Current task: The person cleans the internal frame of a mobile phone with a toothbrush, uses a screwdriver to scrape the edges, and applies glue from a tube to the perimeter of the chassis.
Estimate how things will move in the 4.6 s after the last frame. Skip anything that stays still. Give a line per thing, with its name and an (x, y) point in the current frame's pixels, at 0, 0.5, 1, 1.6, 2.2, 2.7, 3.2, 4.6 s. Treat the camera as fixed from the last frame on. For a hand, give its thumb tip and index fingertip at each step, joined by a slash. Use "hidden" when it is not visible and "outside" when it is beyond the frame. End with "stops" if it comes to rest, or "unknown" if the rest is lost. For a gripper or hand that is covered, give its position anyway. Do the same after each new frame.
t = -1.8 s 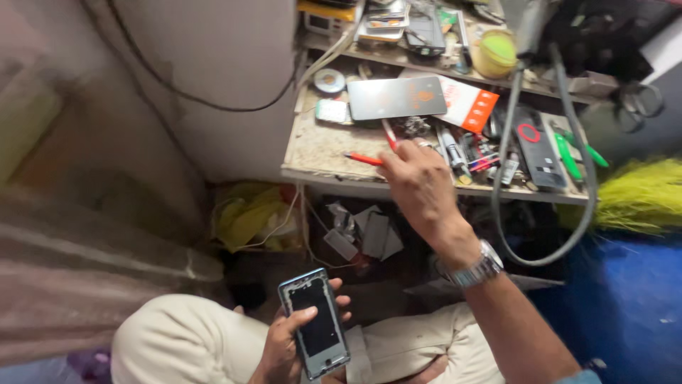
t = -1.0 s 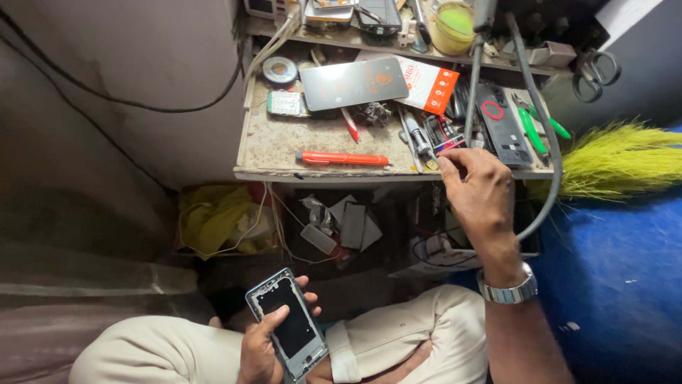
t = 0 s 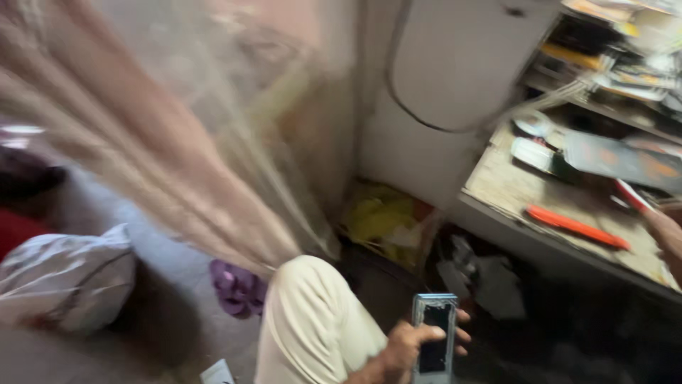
open smartphone chassis: (434, 341) (416, 341) (422, 330) (421, 328) (412, 320) (415, 318) (392, 300) (399, 309)
red and white toothbrush: (637, 199) (674, 196) (499, 329) (433, 339) (439, 350) (453, 352) outside (471, 327)
left hand: (438, 332)/(457, 312) (422, 326)/(437, 306) (423, 309)/(428, 277) (395, 302)/(420, 270) (382, 294)/(408, 261) (381, 286)/(411, 253) (355, 271)/(381, 238) (359, 276)/(388, 246)
right hand: (647, 207)/(647, 203) outside (527, 369)/(514, 347) (442, 372)/(428, 357) outside outside/(454, 360) outside (480, 351)/(476, 333)

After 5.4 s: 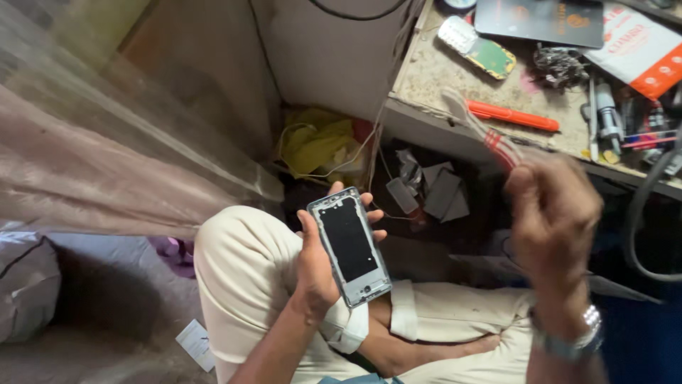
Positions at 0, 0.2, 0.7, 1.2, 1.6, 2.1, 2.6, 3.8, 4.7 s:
open smartphone chassis: (350, 245) (352, 245) (346, 237) (349, 241) (344, 239) (353, 246) (360, 254) (370, 262) (371, 264)
red and white toothbrush: (497, 144) (408, 229) (420, 299) (423, 288) (427, 318) (443, 275) (439, 246) (423, 225) (423, 229)
left hand: (298, 213)/(342, 183) (300, 215)/(351, 188) (296, 213)/(342, 182) (295, 211)/(343, 181) (291, 212)/(336, 181) (301, 213)/(349, 187) (312, 216)/(362, 194) (326, 216)/(367, 197) (328, 215)/(369, 197)
right hand: (510, 171)/(507, 170) (425, 249)/(420, 224) (435, 321)/(428, 298) (425, 305)/(426, 280) (439, 337)/(439, 315) (452, 300)/(444, 289) (445, 268)/(439, 245) (421, 238)/(421, 215) (424, 241)/(422, 220)

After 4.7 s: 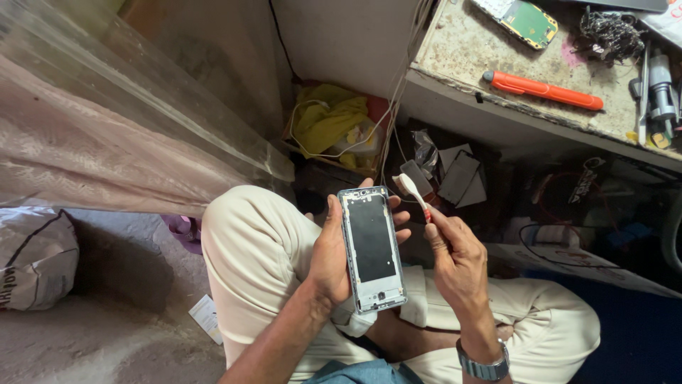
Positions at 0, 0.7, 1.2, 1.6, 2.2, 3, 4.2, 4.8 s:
open smartphone chassis: (372, 249) (375, 258) (371, 259) stops
red and white toothbrush: (428, 214) (414, 203) (475, 215) (458, 215) (475, 219) (443, 211) (417, 217) (423, 224)
left hand: (327, 196)/(372, 178) (342, 200)/(385, 188) (340, 197)/(384, 188) (342, 199)/(386, 191) (341, 199)/(385, 191) (340, 201)/(384, 192) (345, 208)/(388, 194) (344, 207)/(385, 192)
right hand: (428, 227)/(428, 205) (428, 210)/(411, 192) (485, 225)/(475, 209) (467, 227)/(456, 206) (482, 230)/(472, 210) (440, 218)/(439, 198) (399, 223)/(398, 213) (401, 221)/(398, 213)

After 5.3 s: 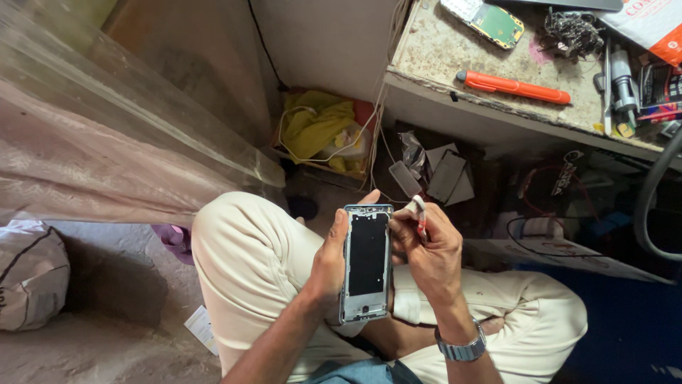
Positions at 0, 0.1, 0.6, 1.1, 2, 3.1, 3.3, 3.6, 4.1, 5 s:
open smartphone chassis: (367, 262) (365, 262) (364, 264) (365, 262) (366, 263) (356, 246) stops
red and white toothbrush: (421, 223) (421, 222) (409, 229) (411, 238) (438, 228) (420, 329) (419, 309) (389, 325) (406, 333) (351, 329)
left hand: (338, 210)/(377, 193) (337, 212)/(377, 194) (345, 218)/(376, 198) (346, 217)/(374, 196) (334, 208)/(375, 194) (317, 200)/(354, 188) (316, 202)/(351, 185) (313, 204)/(344, 181) (308, 204)/(337, 176) (318, 207)/(342, 179)
right hand: (392, 221)/(392, 215) (392, 222)/(391, 215) (395, 226)/(392, 211) (400, 227)/(393, 208) (403, 221)/(405, 214) (434, 345)/(419, 321) (434, 327)/(422, 304) (414, 337)/(397, 316) (398, 340)/(392, 318) (358, 326)/(352, 313)

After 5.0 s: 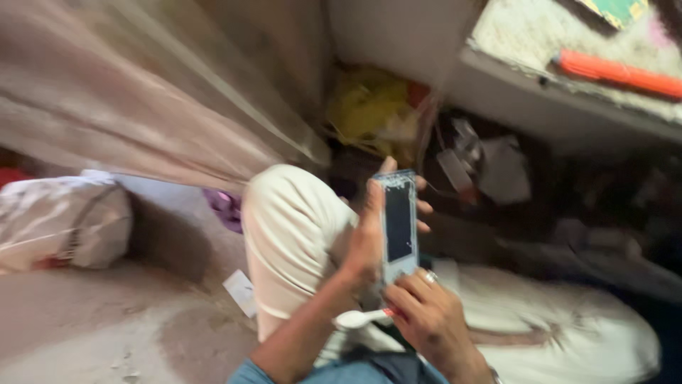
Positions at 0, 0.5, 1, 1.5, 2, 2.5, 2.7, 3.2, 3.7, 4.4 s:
open smartphone chassis: (399, 229) (403, 210) (401, 251) (397, 258) (429, 256) (426, 247) (425, 250) (430, 259) stops
red and white toothbrush: (388, 313) (487, 262) (621, 194) (543, 54) hidden hidden hidden hidden hidden hidden
orange pen-shaped scraper tool: (620, 73) (620, 73) (620, 73) (620, 73) (614, 136) (606, 207) (494, 269) (448, 301) (438, 311) (437, 312)
left hand: (371, 186)/(396, 161) (379, 179)/(414, 182) (396, 239)/(413, 225) (387, 203)/(431, 220) (419, 203)/(462, 219) (421, 197)/(460, 213) (425, 200)/(463, 221) (439, 214)/(469, 241) (440, 217)/(468, 244) (441, 220)/(469, 246)

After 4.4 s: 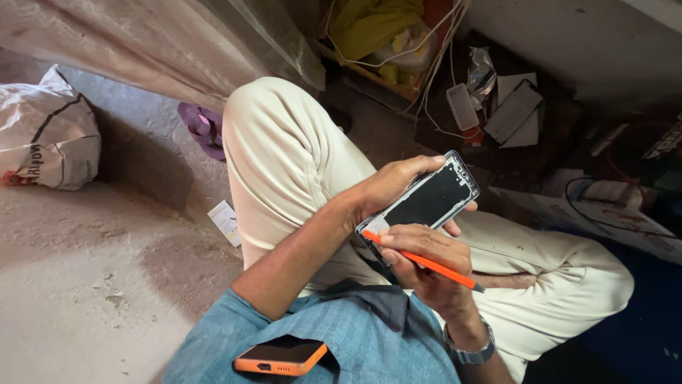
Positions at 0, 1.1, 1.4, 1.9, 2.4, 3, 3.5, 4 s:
orange pen-shaped scraper tool: (423, 261) (421, 265) (425, 262) (425, 261) (422, 255) (425, 253) (421, 256) (438, 253)
right hand: (387, 250)/(388, 239) (386, 255)/(385, 243) (389, 253)/(389, 242) (389, 254)/(387, 243) (387, 247)/(388, 237) (391, 243)/(390, 232) (390, 244)/(390, 233) (408, 236)/(406, 224)

